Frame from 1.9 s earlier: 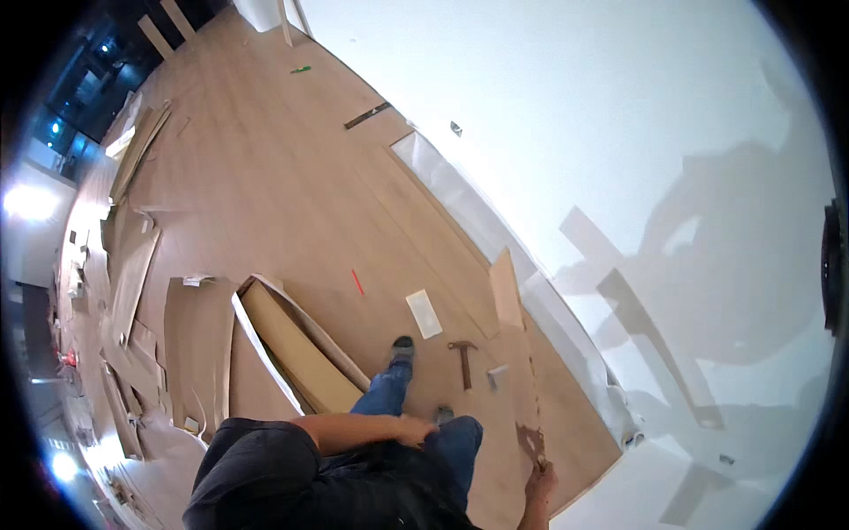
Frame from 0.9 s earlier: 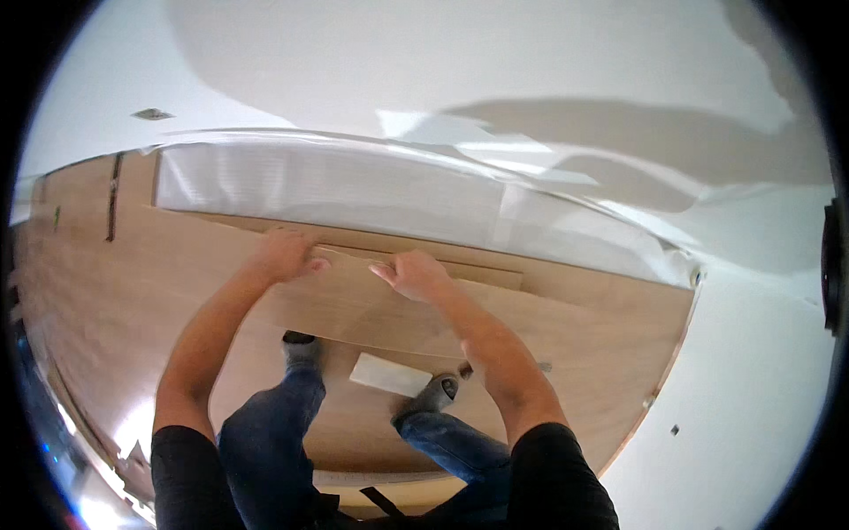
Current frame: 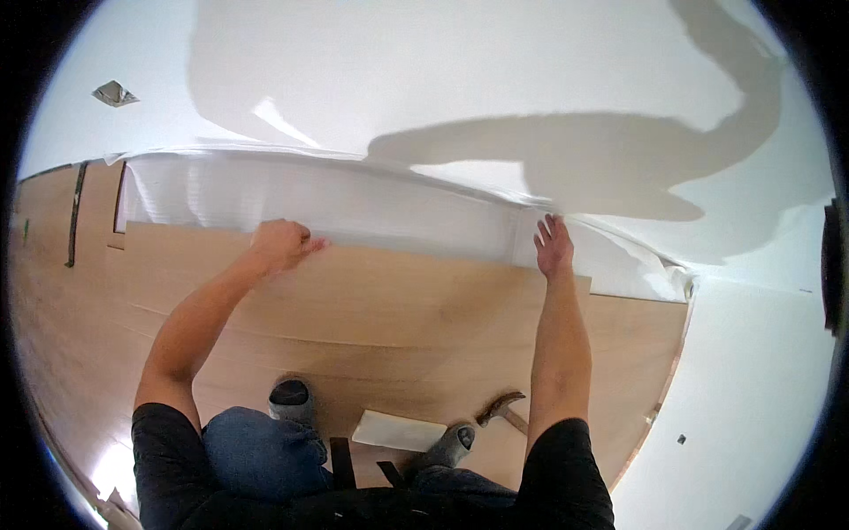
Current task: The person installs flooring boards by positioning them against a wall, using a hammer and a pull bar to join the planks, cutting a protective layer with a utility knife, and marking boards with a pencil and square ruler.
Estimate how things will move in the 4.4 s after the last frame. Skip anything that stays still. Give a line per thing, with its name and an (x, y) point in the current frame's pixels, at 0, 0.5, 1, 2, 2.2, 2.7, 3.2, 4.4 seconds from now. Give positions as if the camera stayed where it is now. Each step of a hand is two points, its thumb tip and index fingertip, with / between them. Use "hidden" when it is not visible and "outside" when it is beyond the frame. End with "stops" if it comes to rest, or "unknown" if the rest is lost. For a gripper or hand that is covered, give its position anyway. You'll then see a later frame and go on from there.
wooden floor plank with notched end: (358, 285) (337, 236) (359, 220) (356, 209) (352, 208) (340, 210) (318, 196) (320, 193)
left hand: (327, 242)/(297, 251) (356, 183)/(325, 188) (349, 172)/(321, 178) (321, 163)/(316, 167) (322, 161)/(318, 167) (316, 164)/(311, 167) (242, 145)/(242, 145) (228, 148)/(230, 144)
right hand: (561, 219)/(550, 218) (537, 264)/(553, 247) (566, 283)/(570, 285) (504, 274)/(498, 278) (481, 272)/(510, 264) (412, 215)/(427, 181) (430, 195)/(446, 174) (467, 190)/(483, 190)

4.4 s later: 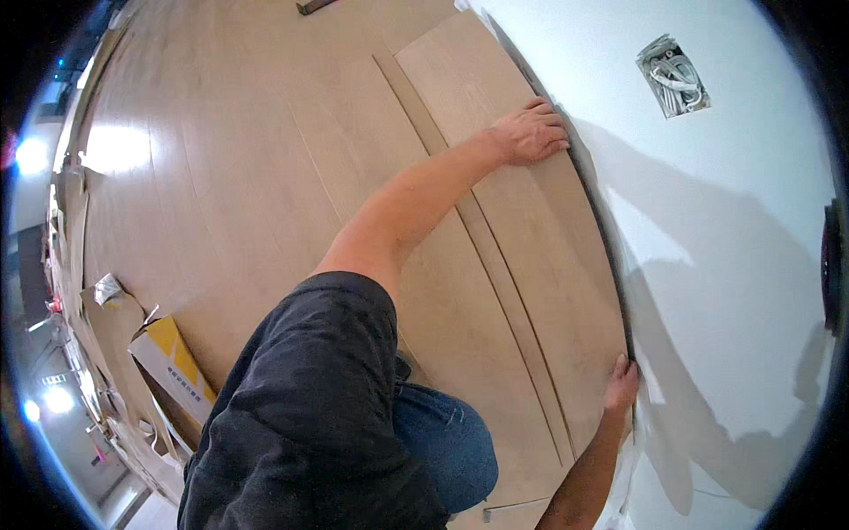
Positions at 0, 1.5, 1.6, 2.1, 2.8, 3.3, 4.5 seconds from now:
wooden floor plank with notched end: (537, 225) (524, 269) (515, 264) (519, 245) stops
plain wooden floor plank: (440, 289) (440, 289) (440, 289) (440, 289) (437, 335) (447, 365) (496, 469)
white tapping block: hidden (435, 472) (435, 472) (435, 472) (393, 450) (439, 464) (452, 502)
left hand: (567, 147)/(563, 139) (479, 115)/(512, 94) (474, 106)/(508, 84) (512, 178)/(538, 136) (388, 146)/(401, 105) (376, 224)/(393, 168) (170, 282)/(171, 249)
right hand: (625, 357)/(627, 362) (613, 347)/(616, 349) (609, 348)/(616, 347) (615, 357)/(623, 352) (364, 454)/(391, 432) (421, 475)/(444, 451) (467, 490)/(481, 488)

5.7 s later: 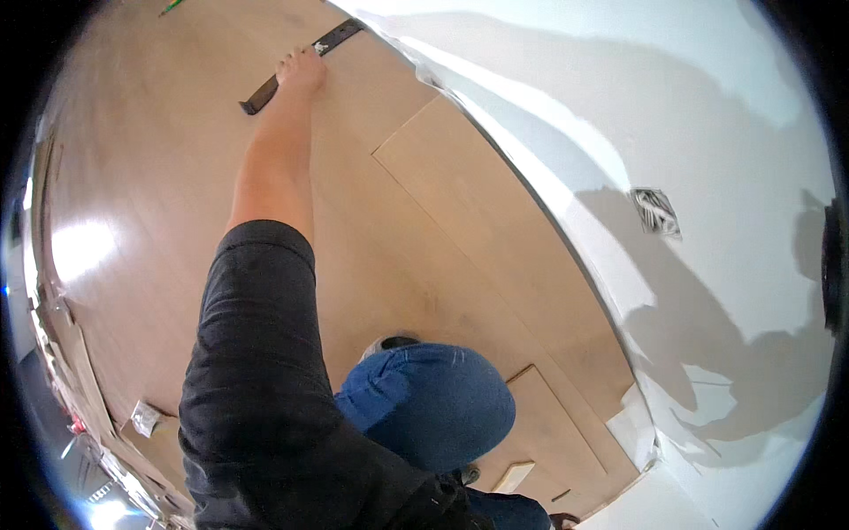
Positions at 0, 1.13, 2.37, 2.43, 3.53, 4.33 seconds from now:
claw hammer: hidden (478, 372) (451, 273) (450, 272) (457, 274) (467, 305)
black metal pull bar: (300, 64) (407, 210) (476, 225) (473, 225) (470, 228) (449, 217)
left hand: (321, 63)/(307, 54) (431, 200)/(430, 160) (512, 191)/(525, 167) (512, 191)/(524, 168) (511, 196)/(525, 170) (495, 190)/(507, 164)
right hand: (561, 510)/(565, 514) (466, 391)/(478, 387) (448, 285)/(464, 286) (445, 290)/(464, 287) (447, 285)/(461, 285) (462, 322)/(474, 317)

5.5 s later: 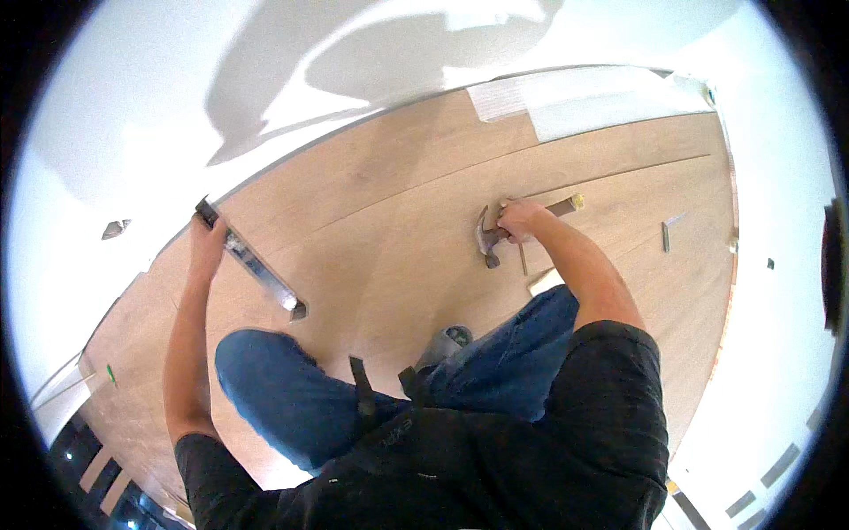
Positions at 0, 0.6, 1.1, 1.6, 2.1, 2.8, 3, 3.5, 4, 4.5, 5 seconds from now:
claw hammer: (507, 231) (496, 225) (498, 219) (468, 145) (464, 149) (458, 174) (461, 146) (452, 220) (486, 206) (498, 230) (498, 230)
black metal pull bar: (252, 261) (422, 169) (424, 161) (426, 164) (426, 165) (426, 164) (427, 165) (424, 175) (441, 163) stops
white tapping block: (545, 282) (545, 282) (545, 282) (545, 282) (545, 282) (545, 282) (545, 282) (545, 282) (545, 282) (545, 282) (594, 285)
left hand: (224, 217)/(212, 214) (411, 132)/(401, 133) (415, 130)/(393, 113) (419, 124)/(402, 100) (413, 128)/(398, 104) (414, 132)/(398, 108) (415, 132)/(398, 108) (424, 150)/(409, 121) (229, 228)/(206, 227) (238, 261)/(229, 252) (377, 186)/(368, 165)
right hand: (512, 239)/(510, 230) (514, 248)/(514, 237) (516, 247)/(515, 234) (494, 179)/(501, 168) (476, 185)/(476, 170) (479, 208)/(475, 191) (479, 189)/(480, 174) (488, 231)/(481, 216) (534, 232)/(538, 230) (598, 247)/(603, 225) (567, 306)/(596, 289)

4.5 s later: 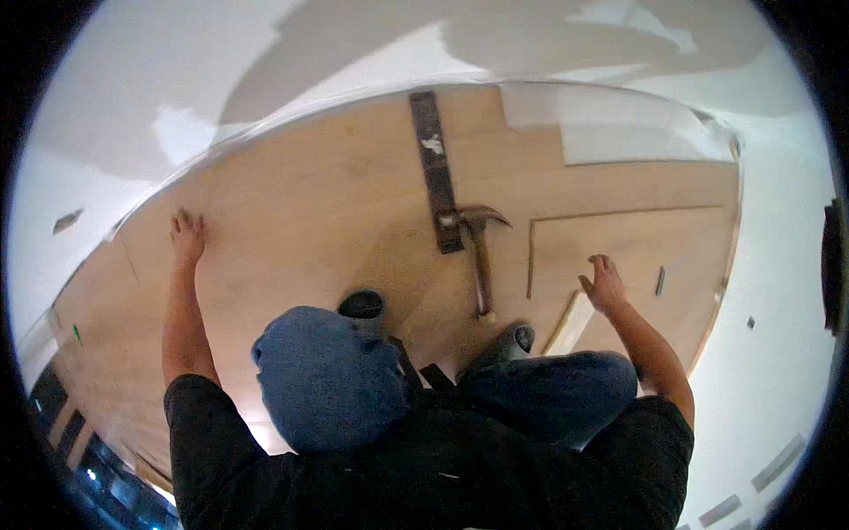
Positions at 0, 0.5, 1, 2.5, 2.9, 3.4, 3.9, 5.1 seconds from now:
claw hammer: (478, 245) (478, 245) (478, 245) (478, 245) (478, 245) (478, 273) (608, 186) (618, 146)
white tapping block: (570, 326) (552, 310) (592, 295) (577, 151) (586, 151) (578, 149) stops
left hand: (192, 230)/(183, 218) (357, 191)/(349, 161) (474, 118)/(474, 110) (494, 139)/(499, 104) (527, 132)/(539, 112) (522, 135)/(544, 117) (523, 140)/(545, 118) (533, 142)/(552, 120)
right hand: (571, 279)/(582, 258) (526, 324)/(557, 312) (584, 312)/(592, 282) (546, 147)/(565, 124) (543, 152)/(562, 129) (453, 279)/(451, 262) (597, 197)/(603, 177) (601, 139)/(605, 133)

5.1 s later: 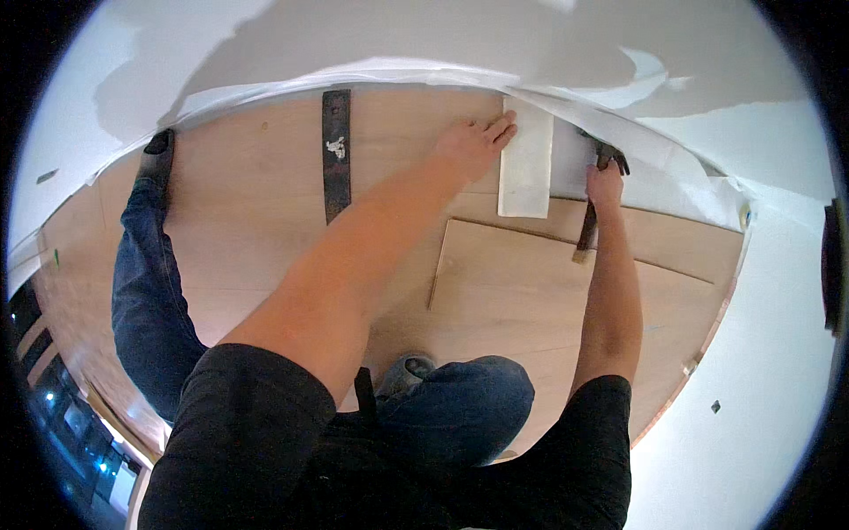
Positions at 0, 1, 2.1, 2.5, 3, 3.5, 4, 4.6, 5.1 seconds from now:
claw hammer: (601, 175) (574, 161) (587, 172) (602, 178) (597, 175) (617, 180) (596, 170) (615, 175) (595, 171)
white tapping block: (527, 159) (513, 156) (531, 166) (543, 172) (542, 173) (536, 172) stops
left hand: (480, 150)/(511, 127) (482, 152)/(499, 128) (493, 163)/(521, 136) (496, 168)/(527, 141) (498, 167)/(525, 141) (499, 165)/(521, 140) (487, 163)/(515, 139) (495, 162)/(519, 138) (486, 164)/(518, 137)
right hand: (584, 164)/(593, 160) (574, 161)/(584, 149) (588, 178)/(597, 174) (593, 185)/(604, 173) (592, 180)/(604, 173) (606, 174)/(617, 170) (586, 172)/(596, 164) (600, 170)/(610, 167) (584, 173)/(592, 172)

